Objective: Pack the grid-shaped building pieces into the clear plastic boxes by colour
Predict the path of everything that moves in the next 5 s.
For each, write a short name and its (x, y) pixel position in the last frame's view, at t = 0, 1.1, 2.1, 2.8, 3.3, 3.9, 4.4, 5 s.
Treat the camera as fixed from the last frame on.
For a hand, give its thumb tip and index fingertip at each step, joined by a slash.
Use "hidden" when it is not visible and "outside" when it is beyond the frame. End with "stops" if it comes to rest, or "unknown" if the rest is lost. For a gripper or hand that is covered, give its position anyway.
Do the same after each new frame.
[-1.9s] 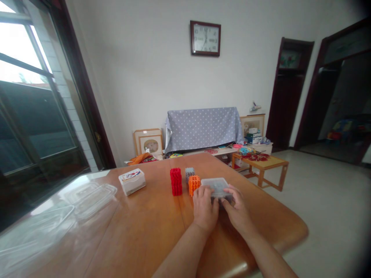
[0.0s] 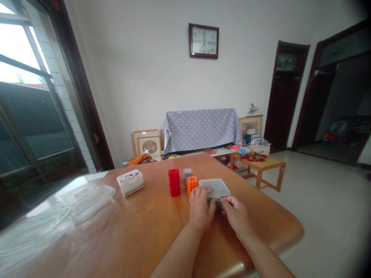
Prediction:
clear lidded box of grey pieces: (214, 192) (215, 191) (212, 196) (209, 184) (204, 172) (203, 169) (203, 171) (202, 173)
left hand: (212, 202)/(212, 192) (212, 201)/(213, 193) (185, 201)/(185, 190) (161, 201)/(161, 196) (164, 199)/(163, 196) (165, 199)/(164, 196) (164, 200)/(163, 197) (161, 200)/(161, 198)
right hand: (222, 198)/(221, 204) (224, 197)/(228, 191) (211, 207)/(230, 185) (208, 194)/(223, 177) (204, 181)/(216, 167) (202, 177)/(216, 165) (205, 179)/(217, 167) (212, 176)/(216, 171)

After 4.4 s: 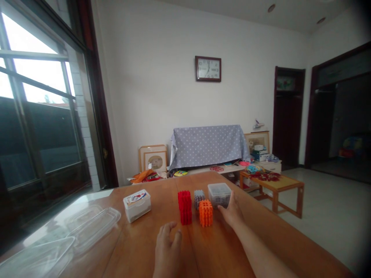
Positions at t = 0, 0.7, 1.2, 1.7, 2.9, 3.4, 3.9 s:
translucent hinged box with label: (137, 205) (137, 205) (137, 205) (137, 205) (147, 228) (150, 250) (151, 249)
left hand: (178, 231)/(176, 226) (175, 231)/(174, 227) (166, 232)/(165, 229) (148, 217)/(144, 212) (143, 222)/(147, 215) (135, 206)/(133, 203) (137, 214)/(140, 220)
right hand: (221, 204)/(233, 190) (229, 201)/(232, 194) (192, 213)/(191, 213) (177, 238)/(175, 241) (177, 233)/(175, 236) (167, 249)/(164, 229) (166, 252)/(159, 240)

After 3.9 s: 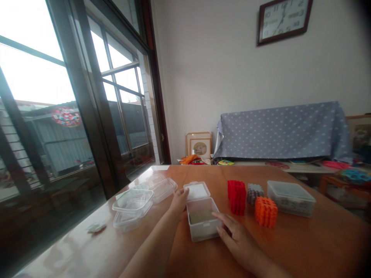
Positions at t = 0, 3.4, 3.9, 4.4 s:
translucent hinged box with label: (203, 219) (197, 214) stops
stack of red grid pieces: (237, 198) (236, 203) (235, 208) (234, 209)
left hand: (191, 187)/(193, 193) (228, 198)/(235, 201) (228, 205)/(233, 207) (236, 222)/(234, 215)
right hand: (220, 228)/(212, 215) (245, 204)/(240, 200) (244, 208)/(236, 207) (247, 208)/(237, 207)

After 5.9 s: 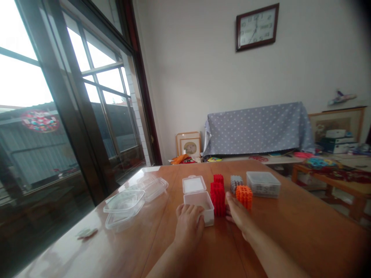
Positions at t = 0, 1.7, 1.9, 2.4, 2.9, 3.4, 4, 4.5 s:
red grid piece: hidden (218, 185) (219, 184) (218, 183) (199, 183) (196, 199) (196, 206) (195, 208)
left hand: (201, 218)/(205, 214) (216, 192)/(215, 180) (217, 192)/(217, 180) (218, 191)/(219, 179) (202, 191)/(203, 182) (197, 208)/(197, 200) (197, 211)/(196, 206) (197, 198)/(197, 202)

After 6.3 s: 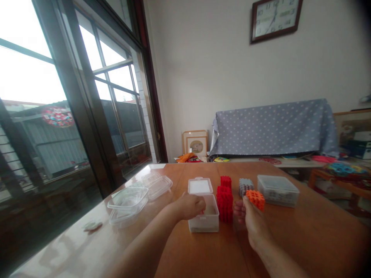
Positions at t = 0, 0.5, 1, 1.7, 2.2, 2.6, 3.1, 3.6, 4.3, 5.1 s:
red grid piece: (224, 190) (224, 190) (224, 190) (224, 190) (224, 190) (224, 190) (224, 189) (223, 185) (206, 207) (208, 213)
left hand: (203, 203)/(204, 212) (192, 193)/(197, 202) (190, 198)/(192, 194) (190, 200)/(192, 197) (199, 188)/(197, 182) (223, 195)/(225, 180) (223, 195)/(226, 181) (222, 192)/(224, 180) (204, 214)/(206, 208) (201, 213)/(206, 219)

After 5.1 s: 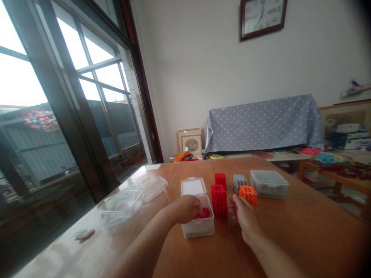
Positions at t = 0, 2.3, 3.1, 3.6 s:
red grid piece: (219, 188) (219, 188) (197, 204) (195, 211)
left hand: (195, 213)/(201, 218) (215, 194)/(216, 179) (193, 209)/(195, 201) (194, 212)/(197, 211)

